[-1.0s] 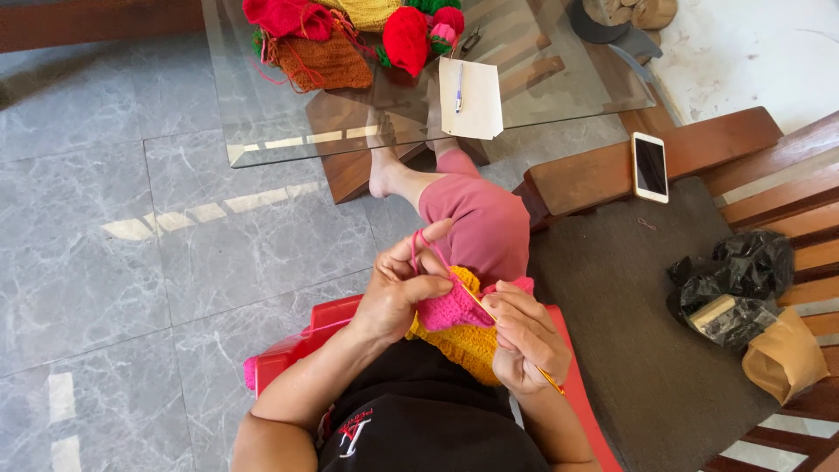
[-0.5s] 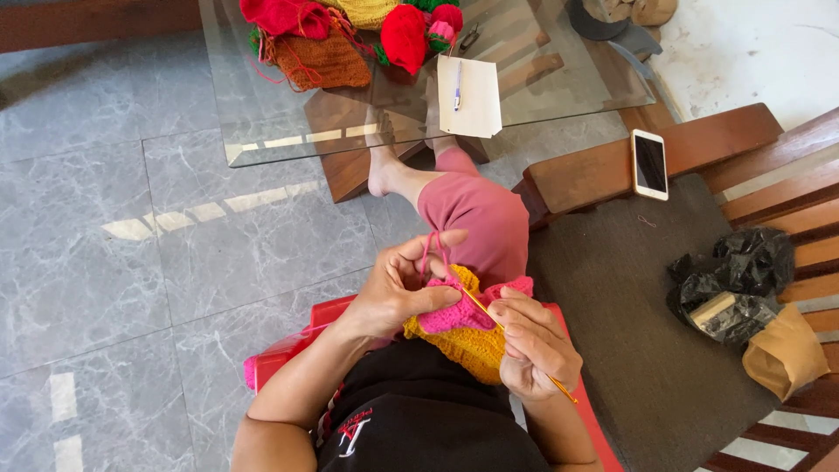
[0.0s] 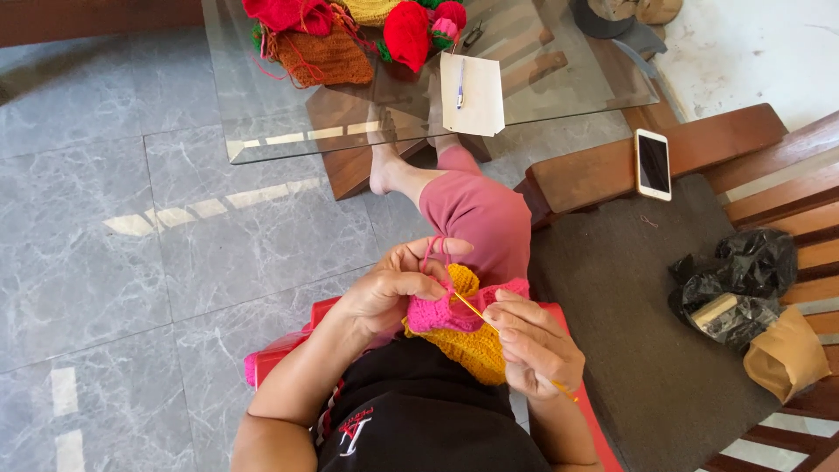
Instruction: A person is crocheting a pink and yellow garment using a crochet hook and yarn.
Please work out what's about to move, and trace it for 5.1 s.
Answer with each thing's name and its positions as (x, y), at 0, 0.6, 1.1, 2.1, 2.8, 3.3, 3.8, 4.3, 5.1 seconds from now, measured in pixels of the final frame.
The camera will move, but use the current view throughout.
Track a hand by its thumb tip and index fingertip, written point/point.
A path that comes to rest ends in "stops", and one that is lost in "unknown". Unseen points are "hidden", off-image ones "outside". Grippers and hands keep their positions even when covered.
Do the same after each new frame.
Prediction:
orange metal crochet hook: (514, 346) (537, 301) (530, 307) (507, 295) (513, 276) (539, 282) (537, 303) (542, 291) (494, 327)
left hand: (441, 295)/(466, 247) (470, 289)/(462, 228) (444, 278)/(459, 235) (481, 299)/(473, 225) (464, 279)/(467, 248) (469, 287)/(468, 243) (467, 291)/(469, 248) (465, 287)/(475, 263) (475, 271)/(465, 231)
right hand: (511, 350)/(506, 339) (545, 301)/(526, 292) (536, 308)/(520, 297) (493, 286)/(489, 280) (533, 276)/(515, 274) (561, 283)/(539, 281) (542, 300)/(526, 292) (555, 290)/(534, 285) (476, 299)/(479, 290)

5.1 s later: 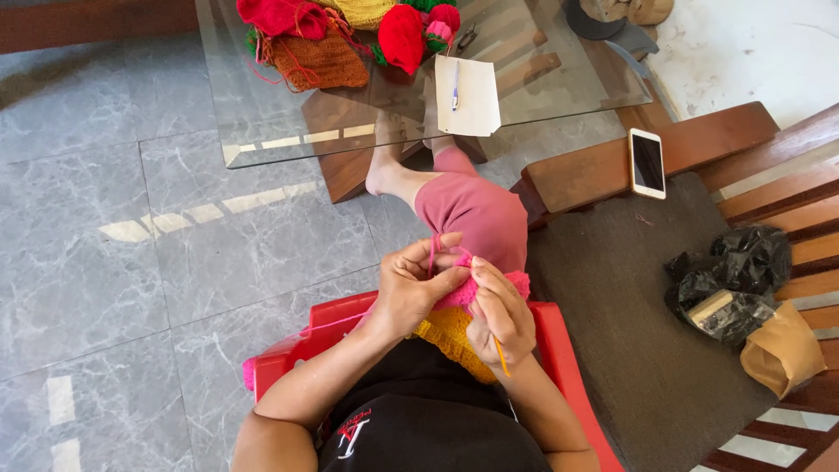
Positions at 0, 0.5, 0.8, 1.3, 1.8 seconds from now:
orange metal crochet hook: (492, 328) (497, 315) (507, 328) (509, 301) (485, 304)
left hand: (472, 272)/(462, 233) (465, 279)/(457, 236) (461, 277)/(452, 257) (478, 297)/(461, 229) (469, 284)/(445, 211)
right hand: (473, 301)/(476, 291) (487, 322)/(485, 304) (500, 335)/(496, 320) (513, 302)/(500, 292) (475, 295)/(470, 288)

